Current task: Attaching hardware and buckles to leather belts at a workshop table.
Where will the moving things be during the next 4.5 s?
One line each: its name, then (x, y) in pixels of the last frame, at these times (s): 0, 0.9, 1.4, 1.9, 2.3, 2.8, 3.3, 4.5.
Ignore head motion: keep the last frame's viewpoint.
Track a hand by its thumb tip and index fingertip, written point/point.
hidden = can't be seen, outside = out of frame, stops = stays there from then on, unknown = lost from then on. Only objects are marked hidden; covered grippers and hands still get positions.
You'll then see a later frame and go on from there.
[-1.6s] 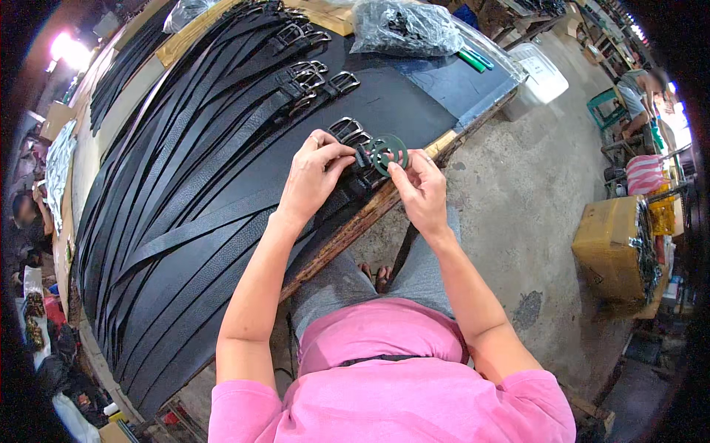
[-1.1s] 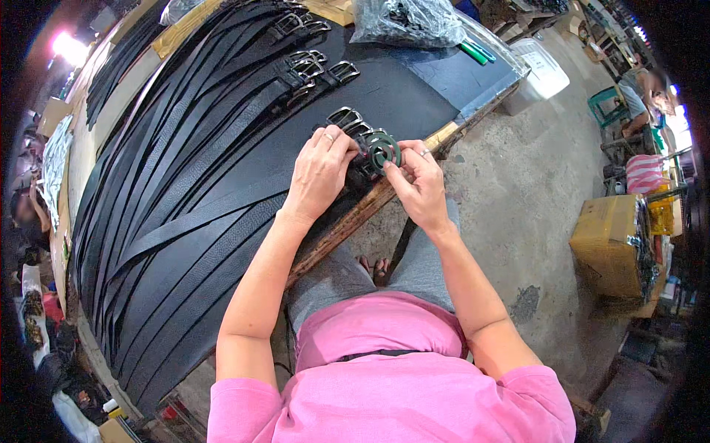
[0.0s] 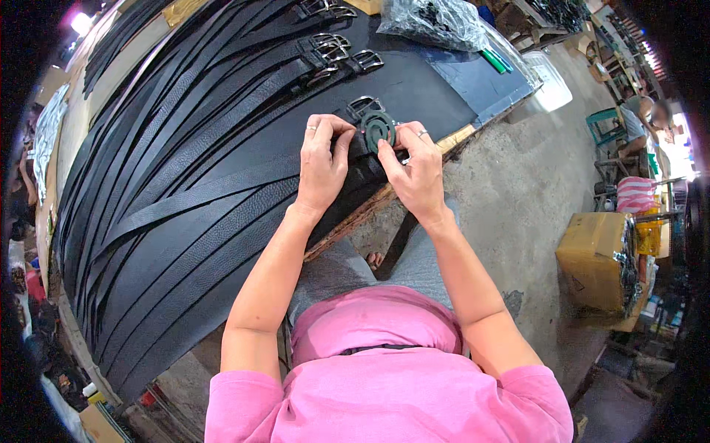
green spiral mosquito coil: (377, 132) (415, 137) (425, 118) (415, 120) (395, 136) (385, 135) (423, 127) (406, 153)
black leather belt with buckle: (211, 192) (197, 198) (188, 205) (196, 199) (208, 195) (217, 190) (229, 185) (227, 186)
left hand: (349, 134)/(346, 131) (362, 159)/(360, 136) (372, 129)/(374, 126) (378, 131)/(367, 130) (356, 131)/(351, 133) (356, 130)/(350, 136) (369, 164)/(366, 155) (380, 149)/(377, 146)
right hand: (387, 145)/(393, 145) (414, 141)/(412, 142) (435, 132)/(427, 118) (423, 132)/(416, 128) (401, 139)/(401, 141) (395, 149)/(398, 147) (427, 138)/(422, 139) (413, 168)/(420, 170)

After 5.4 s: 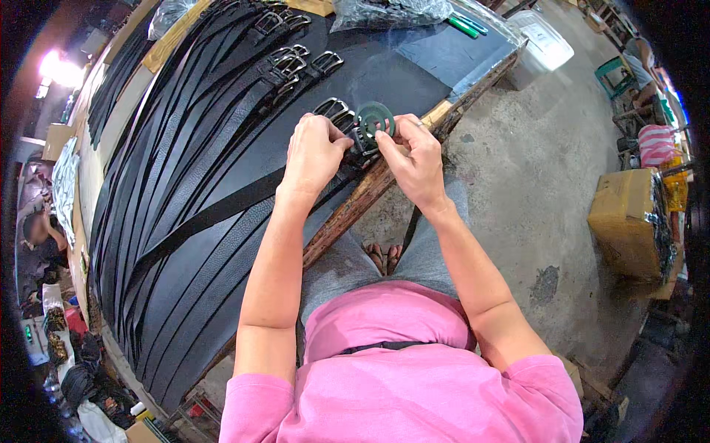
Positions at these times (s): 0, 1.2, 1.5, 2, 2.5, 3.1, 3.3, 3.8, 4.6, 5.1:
green spiral mosquito coil: (375, 120) (362, 138) (357, 150) (362, 149) (395, 117) (506, 3) outside (463, 12) (373, 102) (478, 95)
black leather belt with buckle: (216, 214) (205, 218) (200, 220) (198, 221) (178, 246) (118, 274) (99, 337) (104, 373) (169, 285) (169, 285)
left hand: (347, 142)/(337, 144) (331, 148)/(327, 146) (325, 154)/(322, 152) (328, 152)/(324, 150) (344, 157)/(343, 139) (105, 285)/(99, 272) (77, 343)/(66, 332) (78, 390)/(68, 383) (179, 185)/(175, 171) (285, 84)/(267, 69)
right hand: (383, 135)/(389, 135) (373, 149)/(380, 148) (367, 160)/(376, 159) (372, 160)/(378, 155) (413, 107)/(389, 104) (539, 8)/(533, 6) outside (407, 20)/(390, 16) (385, 107)/(385, 113) (493, 82)/(481, 93)

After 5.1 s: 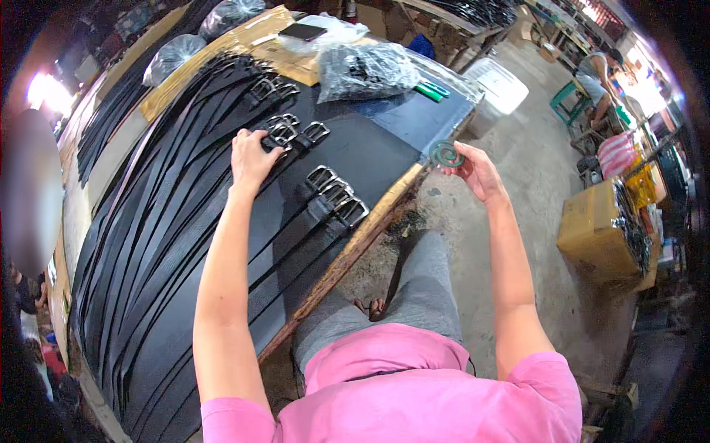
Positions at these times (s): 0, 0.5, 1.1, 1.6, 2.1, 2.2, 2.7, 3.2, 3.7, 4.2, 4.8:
green spiral mosquito coil: (446, 156) (445, 159) (412, 165) (355, 167) (341, 200) (342, 201) (341, 202) (354, 189) (356, 187) (368, 178) (348, 181)
black leather belt with buckle: (183, 244) (175, 260) (208, 282) (203, 285) (203, 284) (204, 284) stops
left hand: (280, 149)/(264, 134) (275, 145)/(274, 131) (327, 226)/(313, 201) (341, 202)/(332, 193) (315, 210)/(310, 209) (315, 210)/(310, 209) (317, 209)/(311, 211) (323, 234)/(320, 231) (326, 238)/(321, 235) (334, 188)/(323, 179) (321, 187)/(315, 188)
right hand: (458, 143)/(449, 154) (461, 149)/(453, 156) (423, 174)/(417, 177) (363, 174)/(369, 190) (351, 208)/(359, 209) (351, 209)/(360, 210) (351, 211)/(360, 211) (362, 195)/(361, 201) (364, 195)/(364, 201) (373, 187)/(374, 195) (358, 189)/(365, 192)

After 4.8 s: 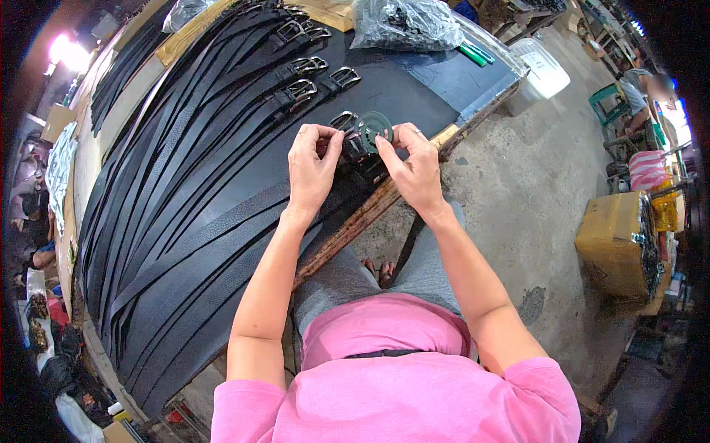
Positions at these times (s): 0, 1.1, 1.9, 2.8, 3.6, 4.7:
green spiral mosquito coil: (374, 131) (382, 147) (379, 151) (399, 139) (391, 132) (351, 140)
left hand: (342, 135)/(335, 135) (343, 179)/(338, 175) (339, 186)/(332, 184) (345, 152)/(344, 146) (346, 150)/(343, 142) (333, 150)/(332, 146)
right hand: (384, 141)/(392, 145) (389, 157)/(395, 158) (387, 159)/(394, 162) (405, 150)/(407, 154) (397, 143)/(399, 144) (361, 149)/(373, 148)

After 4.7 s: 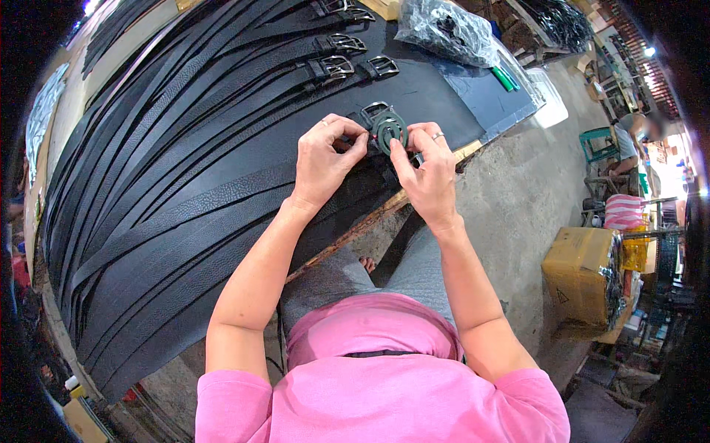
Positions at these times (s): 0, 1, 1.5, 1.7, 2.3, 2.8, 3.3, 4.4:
green spiral mosquito coil: (389, 133) (440, 121) (410, 119) (401, 118) (389, 121) (412, 115) (417, 118) (413, 126)
left hand: (364, 138)/(364, 133) (366, 119)/(364, 114) (367, 120)/(360, 123) (361, 118)/(353, 117) unknown
right hand: (398, 144)/(410, 146) (444, 135)/(442, 132) (415, 129)/(410, 141) (407, 130)/(408, 142) (396, 131)/(401, 139) (416, 126)/(419, 142) (422, 128)/(421, 143) (420, 137)/(422, 144)

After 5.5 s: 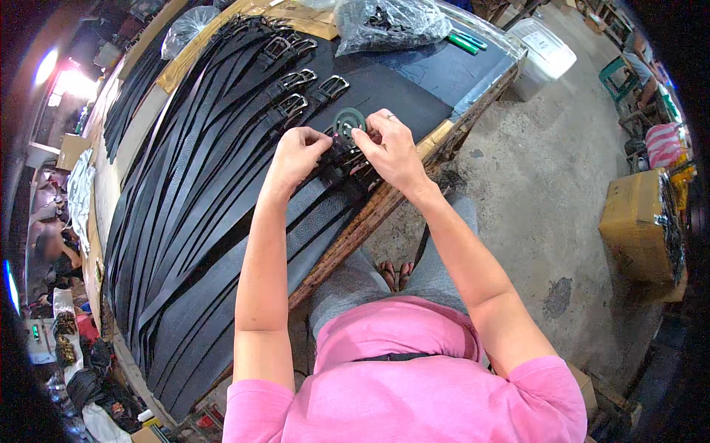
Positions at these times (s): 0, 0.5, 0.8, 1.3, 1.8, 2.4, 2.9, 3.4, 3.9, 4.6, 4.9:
green spiral mosquito coil: (349, 126) (348, 129) (352, 130) (349, 146) (369, 117) (383, 33) outside (369, 17) (304, 105) (422, 115) (471, 116)
black leather belt with buckle: (213, 244) (214, 243) (211, 247) (211, 252) (207, 258) (178, 282) (112, 272) (103, 353) (238, 272) (238, 248) (238, 248)
left hand: (332, 141)/(328, 145) (331, 140)/(327, 144) (323, 145)/(321, 148) (320, 150)/(320, 152) (338, 151)/(324, 138) (228, 202)/(221, 186) (75, 347)/(63, 334) (77, 396)/(64, 379) (146, 390)/(144, 384) (206, 229)/(206, 216) (264, 174)/(260, 166)
right hand: (357, 132)/(374, 137) (355, 134)/(369, 138) (362, 136)/(376, 143) (358, 153)/(369, 151) (382, 118)/(376, 118) (426, 22)/(396, 22) outside outside (318, 86)/(321, 109) (432, 104)/(422, 115) (477, 114)/(471, 123)

